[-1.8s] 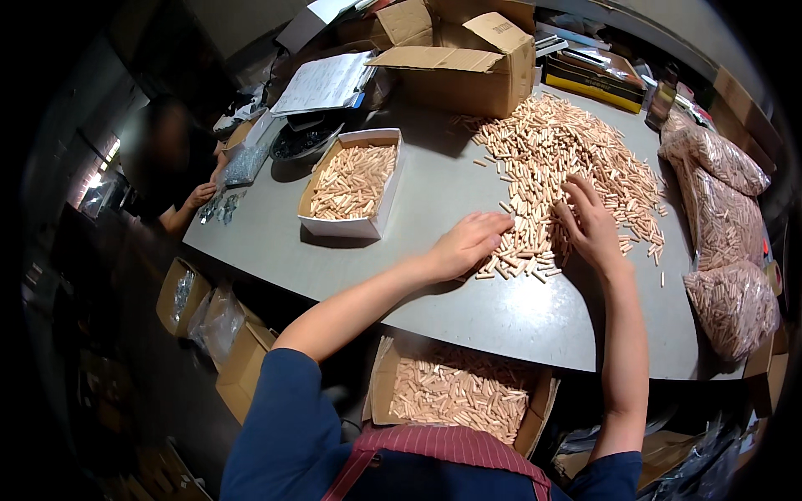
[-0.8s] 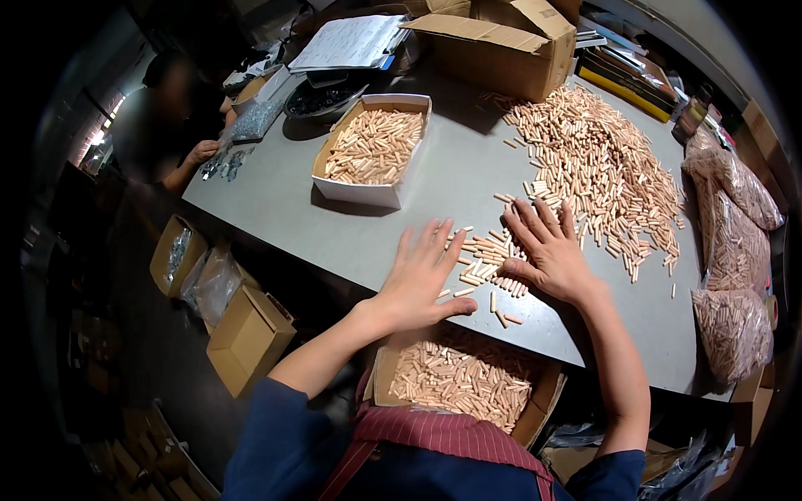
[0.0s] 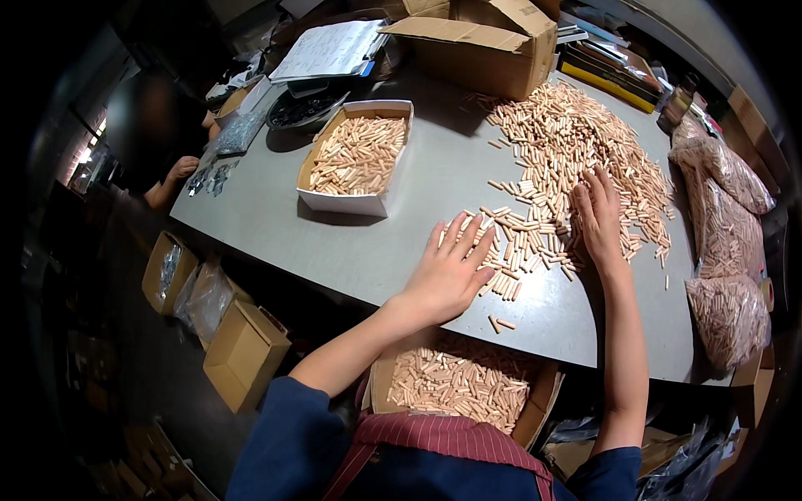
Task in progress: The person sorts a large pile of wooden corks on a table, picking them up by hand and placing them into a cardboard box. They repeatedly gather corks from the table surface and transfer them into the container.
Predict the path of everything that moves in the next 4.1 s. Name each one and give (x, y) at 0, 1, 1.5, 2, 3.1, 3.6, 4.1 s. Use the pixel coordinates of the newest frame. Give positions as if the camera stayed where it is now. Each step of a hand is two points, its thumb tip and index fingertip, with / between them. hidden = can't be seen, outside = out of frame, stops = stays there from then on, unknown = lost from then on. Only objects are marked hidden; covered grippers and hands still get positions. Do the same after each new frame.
bunch of small wooden corks: (489, 261) (490, 281) stops
left hand: (488, 279)/(491, 232) (450, 236)/(459, 218) (448, 249)/(466, 232) (456, 253)/(473, 239) (423, 268)/(439, 247) (441, 278)/(450, 259) (440, 275)/(446, 261)

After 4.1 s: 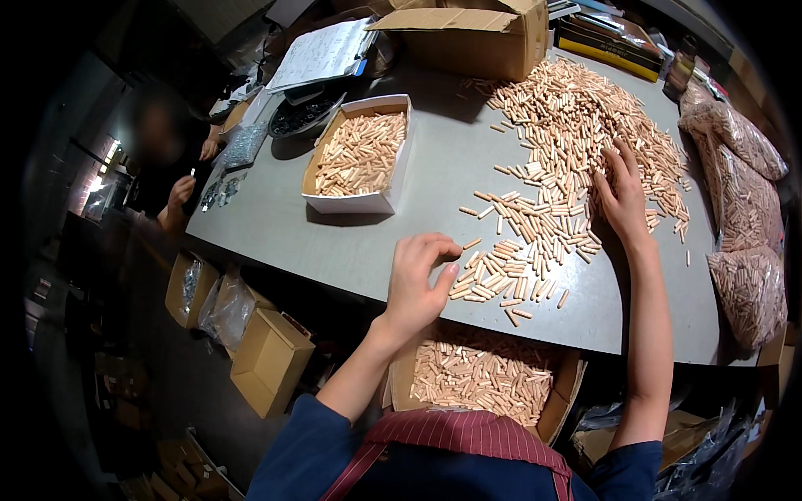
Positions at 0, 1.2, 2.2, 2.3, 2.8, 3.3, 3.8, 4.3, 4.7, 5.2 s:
bunch of small wooden corks: (504, 273) (517, 279) (505, 279) (505, 279) (504, 279) (509, 273) (514, 269) (521, 274) (524, 268) (522, 286)
left hand: (452, 267)/(457, 252) (504, 300)/(515, 236) (441, 285)/(463, 264) (439, 285)/(459, 271) (437, 299)/(466, 294) (493, 335)/(515, 312) (461, 308)/(484, 286) (484, 352)/(508, 311) (484, 243)/(488, 206) (501, 318)/(522, 266)

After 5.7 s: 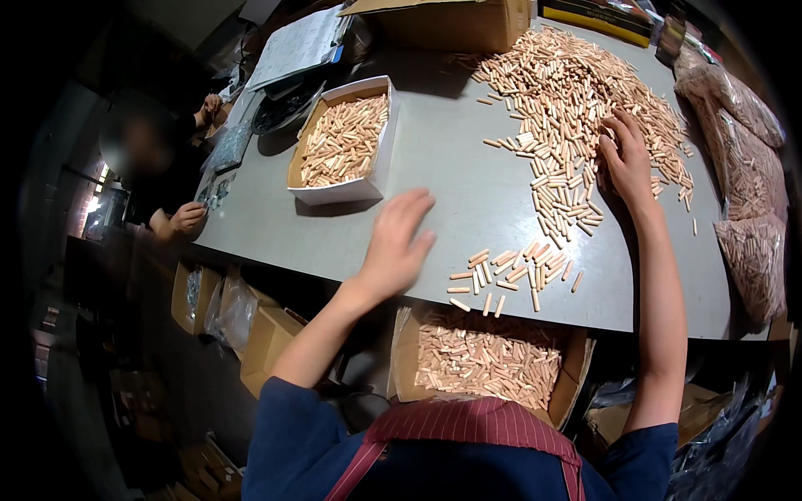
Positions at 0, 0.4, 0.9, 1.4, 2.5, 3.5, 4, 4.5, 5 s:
bunch of small wooden corks: (511, 274) (516, 275) (529, 271) (537, 272) (537, 272) (514, 339) hidden hidden hidden
bunch of small wooden corks: (564, 205) (564, 205) (564, 205) (564, 205) (564, 205) (564, 205) (563, 199) (551, 233) (506, 250)
left hand: (429, 230)/(427, 197) (495, 256)/(479, 193) (495, 275)/(502, 232) (482, 235)/(480, 223) (457, 242)/(467, 203) (516, 346)/(549, 334) (572, 249)/(577, 175) (546, 283)/(572, 225) (481, 297)/(496, 229)
right hand: (604, 135)/(607, 121) (605, 137)/(607, 122) (602, 138)/(604, 123) (601, 141)/(601, 127) (601, 138)/(605, 120) (596, 140)/(596, 127) (608, 129)/(620, 108) (598, 135)/(599, 127) (602, 134)/(604, 121)

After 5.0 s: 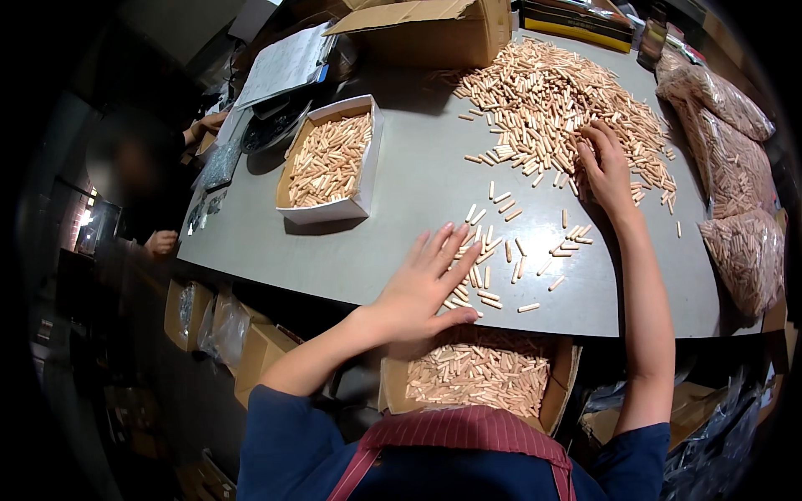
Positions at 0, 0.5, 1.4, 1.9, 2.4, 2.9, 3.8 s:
bunch of small wooden corks: (489, 263) (486, 263) (492, 267) (491, 268) (504, 261) stops
left hand: (466, 309)/(478, 243) (451, 289)/(441, 222) (421, 248)/(417, 219) (449, 276)/(427, 226) (445, 246)/(415, 187) (477, 270)/(468, 204) (477, 257)/(468, 205)

